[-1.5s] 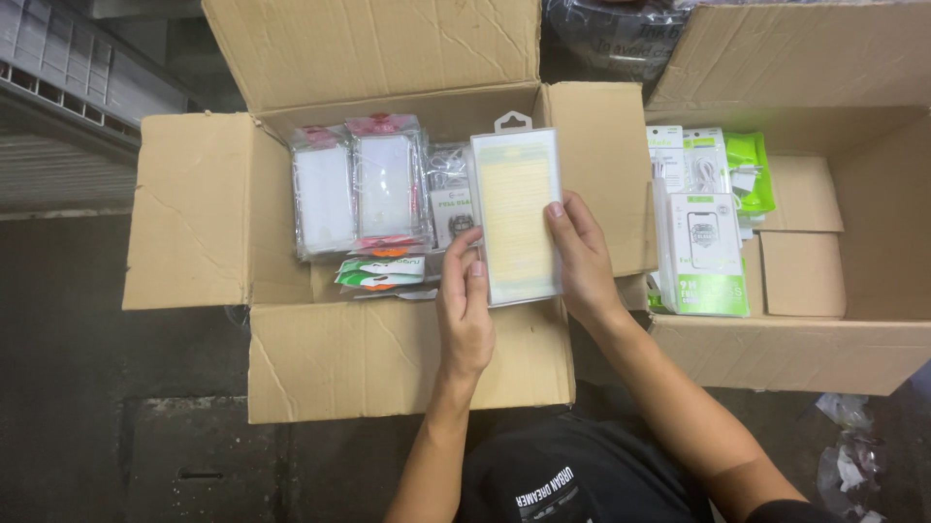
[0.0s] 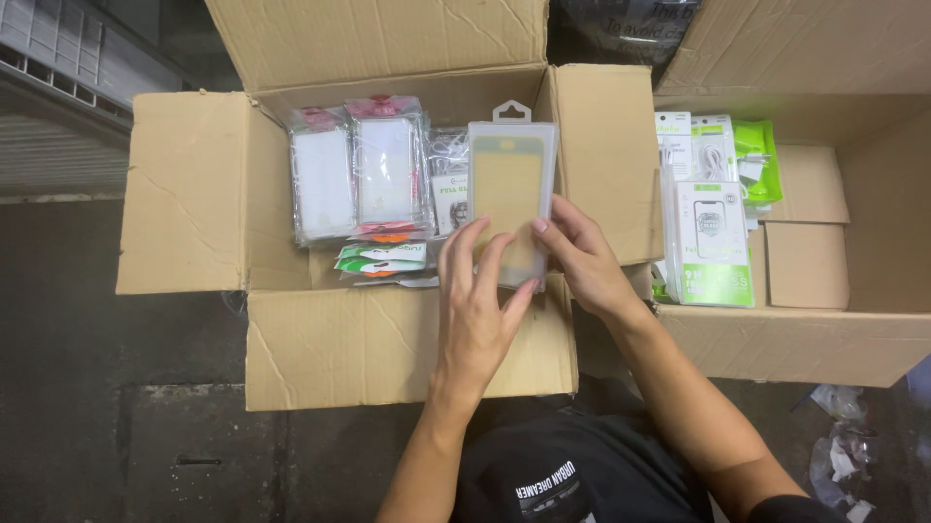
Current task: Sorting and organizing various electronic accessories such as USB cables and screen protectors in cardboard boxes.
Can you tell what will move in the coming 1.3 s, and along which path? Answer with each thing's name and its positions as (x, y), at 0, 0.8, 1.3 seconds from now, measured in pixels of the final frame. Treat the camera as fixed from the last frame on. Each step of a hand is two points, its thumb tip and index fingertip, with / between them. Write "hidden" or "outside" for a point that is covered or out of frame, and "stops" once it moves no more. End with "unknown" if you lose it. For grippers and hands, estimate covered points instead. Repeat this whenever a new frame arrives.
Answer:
yellow screen protector in clear package: (509, 203) (510, 219) (552, 240)
left hand: (534, 286)/(511, 237) (492, 247)/(479, 222) (505, 200)/(500, 176)
right hand: (540, 221)/(523, 203) (546, 230)/(549, 185) (586, 253)/(578, 208)

